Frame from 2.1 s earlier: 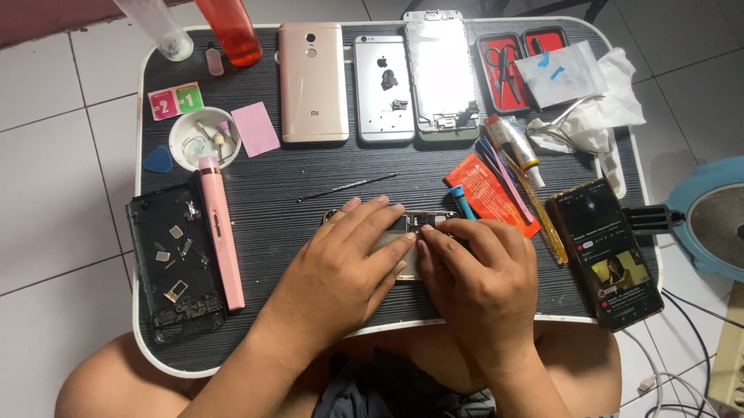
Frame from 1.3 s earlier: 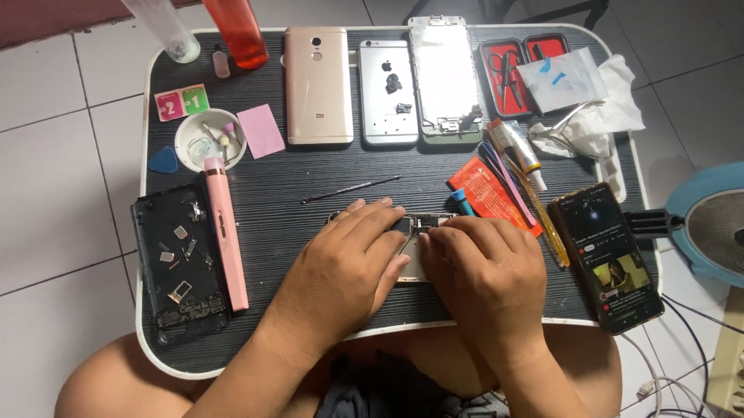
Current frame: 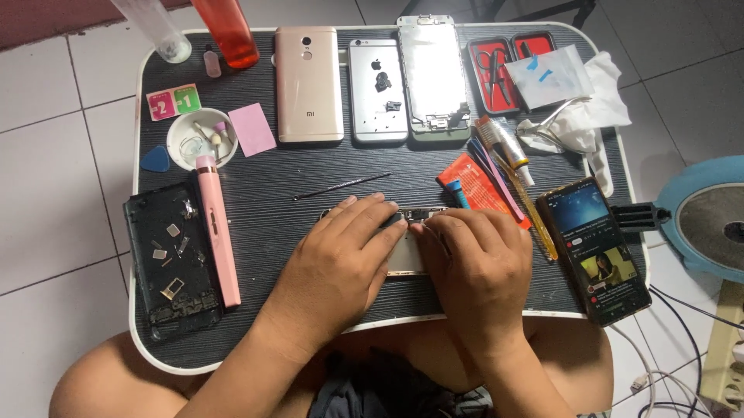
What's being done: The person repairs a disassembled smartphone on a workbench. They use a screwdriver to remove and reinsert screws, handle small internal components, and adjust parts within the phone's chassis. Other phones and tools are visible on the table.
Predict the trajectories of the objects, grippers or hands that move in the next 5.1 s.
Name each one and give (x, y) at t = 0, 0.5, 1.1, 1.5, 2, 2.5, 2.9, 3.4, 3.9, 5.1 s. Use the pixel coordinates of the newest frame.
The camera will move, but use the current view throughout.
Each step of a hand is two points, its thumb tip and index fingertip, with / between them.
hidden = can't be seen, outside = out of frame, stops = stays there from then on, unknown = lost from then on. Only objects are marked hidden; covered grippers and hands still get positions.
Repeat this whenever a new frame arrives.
blue precision screwdriver: (460, 199) (460, 199) (460, 199) (474, 213) (521, 214) (527, 194) (534, 190) (537, 188) (628, 206) (623, 225)
small metal bracket: hidden hidden hidden hidden (452, 236) (457, 228) (455, 221) (461, 226) (501, 234) (487, 238)
left hand: (383, 253)/(403, 226) (388, 250)/(407, 228) (390, 253)/(408, 236) (420, 279)/(416, 243) (425, 287)/(412, 244) (381, 166)/(377, 118) (389, 168)/(386, 128) (397, 169)/(390, 131) (469, 234)/(474, 234) (455, 242)/(465, 246)
right hand: (420, 222)/(432, 228) (419, 221)/(431, 229) (475, 219)/(486, 212) (473, 224)/(484, 209) (547, 212)/(538, 199) (480, 225)/(576, 162) (486, 220)/(566, 161) (489, 216)/(563, 165) (550, 232)/(690, 193) (511, 249)/(695, 218)

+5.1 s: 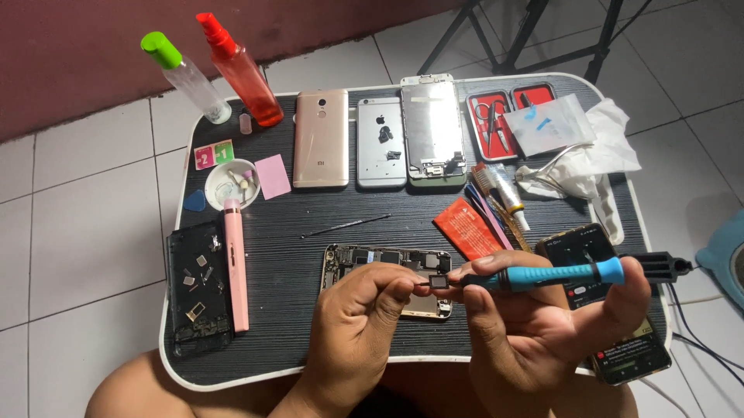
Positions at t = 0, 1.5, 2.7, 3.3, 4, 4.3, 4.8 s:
blue precision screwdriver: (535, 276) (525, 273) (508, 249) (512, 261) (511, 254) (510, 257) (511, 260)
small metal bracket: (438, 281) (434, 279) (442, 266) (437, 274) (441, 270) (437, 273) (434, 275)
left hand: (406, 283)/(424, 287) (401, 275)/(419, 289) (417, 288)/(419, 276) (411, 285)/(414, 282) (418, 293)/(415, 281) (413, 289)/(414, 282) (410, 288)/(413, 283)
right hand: (471, 292)/(622, 272) (467, 288)/(608, 267) (485, 262)/(567, 224) (474, 276)/(592, 245) (481, 269)/(576, 232) (478, 273)/(578, 237) (471, 278)/(585, 244)

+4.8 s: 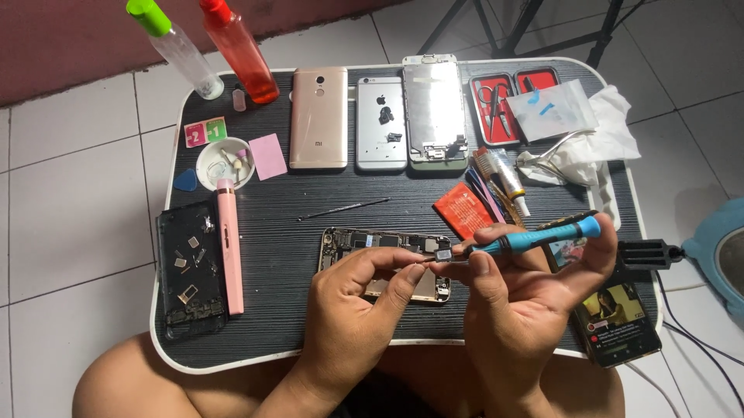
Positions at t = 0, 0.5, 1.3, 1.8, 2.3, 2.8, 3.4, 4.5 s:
blue precision screwdriver: (521, 240) (516, 240) (539, 230) (508, 222) (485, 227) (449, 205) (446, 210) (419, 215)
opened smartphone chassis: (385, 265) (385, 265) (385, 265) (375, 258) (376, 257) (375, 255) (369, 253) (375, 255)
small metal bracket: (443, 254) (440, 255) (464, 238) (444, 227) (428, 236) (399, 219) (399, 221) (388, 231)
left hand: (419, 267)/(422, 263) (416, 268)/(417, 260) (391, 283)/(399, 268) (421, 305)/(399, 248) (422, 307)/(400, 245) (427, 335)/(399, 243) (430, 336)/(397, 239) (436, 350)/(396, 240)
right hand: (479, 257)/(596, 225) (476, 255)/(594, 222) (503, 239)/(619, 217) (472, 233)/(564, 211) (457, 241)/(530, 214) (428, 222)/(480, 189) (430, 226)/(479, 196) (419, 228)/(450, 210)

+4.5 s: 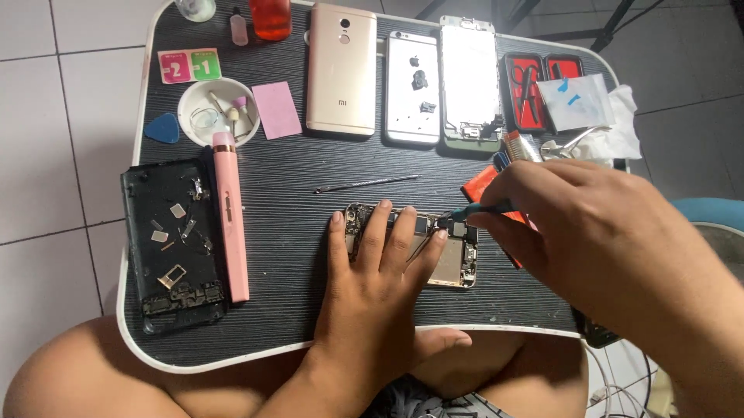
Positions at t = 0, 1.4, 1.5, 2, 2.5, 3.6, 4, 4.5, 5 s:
blue precision screwdriver: (484, 209) (464, 213) (467, 211) (483, 202) (622, 232) (542, 236) (555, 233) (615, 266) (615, 274)
opened smartphone chassis: (409, 246) (410, 247) (411, 247) (413, 246) (427, 244) (519, 256) stops
left hand: (470, 347)/(441, 232) (463, 344)/(441, 233) (466, 341)/(442, 232) (470, 338)/(442, 230) (468, 335)/(447, 230) (409, 129)/(428, 125) (438, 144)/(438, 126) (540, 272)/(518, 270) (536, 279)/(515, 280)
right hand: (484, 224)/(524, 207) (497, 211)/(507, 213) (454, 217)/(507, 212) (534, 205)/(542, 219) (636, 243)/(639, 220) (526, 251)/(587, 218) (540, 245)/(602, 220) (584, 271)/(722, 268) (572, 284)/(725, 275)

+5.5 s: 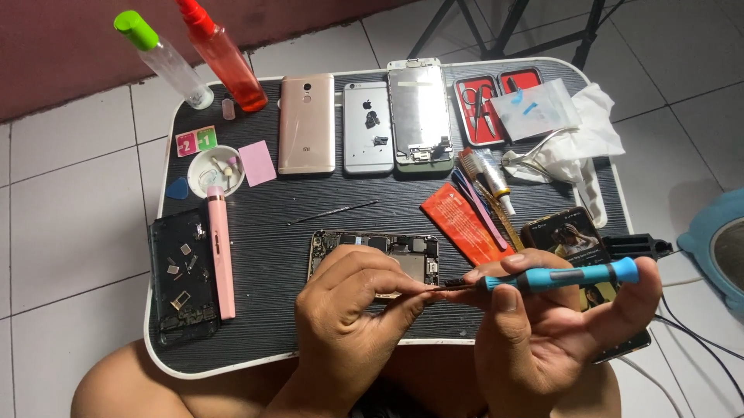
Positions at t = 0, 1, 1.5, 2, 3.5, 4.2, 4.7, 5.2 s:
blue precision screwdriver: (537, 279) (516, 260) (451, 239) (443, 239) (433, 245) (432, 243) (405, 247) (419, 240)
opened smartphone chassis: (373, 266) (368, 268) (353, 265) (350, 264) (351, 265) (344, 267) (347, 268) (350, 267)
left hand: (435, 290)/(420, 288) (426, 307)/(393, 274) (405, 316)/(389, 260) (405, 316)/(388, 256) (405, 316)/(390, 256) (406, 315)/(386, 256) (412, 325)/(388, 257) (414, 323)/(391, 257)
right hand: (504, 291)/(639, 274) (484, 271)/(585, 251) (440, 252)/(490, 227) (427, 250)/(474, 230) (428, 258)/(462, 240) (453, 264)/(476, 248) (410, 263)/(424, 219) (433, 248)/(446, 233)

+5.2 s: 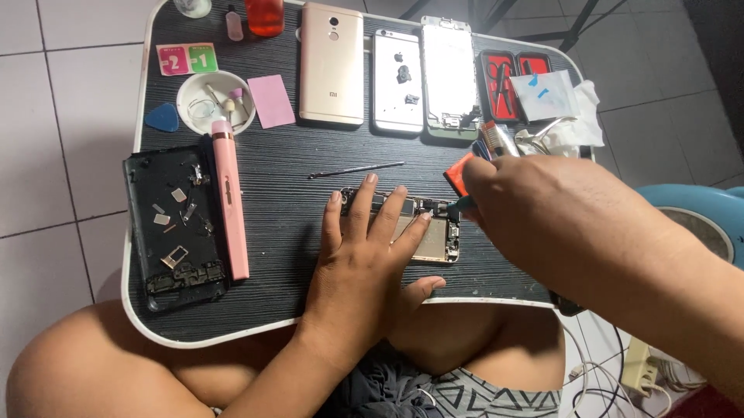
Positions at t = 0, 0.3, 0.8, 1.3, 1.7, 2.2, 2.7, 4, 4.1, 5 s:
blue precision screwdriver: (462, 203) (465, 204) (466, 204) (467, 204) (549, 174) (501, 210) (474, 169) stops
left hand: (441, 284)/(425, 219) (444, 282)/(425, 217) (445, 282)/(427, 219) (445, 281)/(430, 216) (447, 281)/(431, 218) (446, 279)/(431, 218) (433, 284)/(413, 225) stops
right hand: (476, 212)/(493, 198) (479, 215)/(488, 196) (513, 205)/(495, 205) (455, 213)/(492, 190) (522, 193)/(551, 174) (489, 226)/(502, 223) (446, 232)/(428, 212) (444, 219)/(424, 205) (449, 219)/(427, 203) (438, 225)/(423, 207)

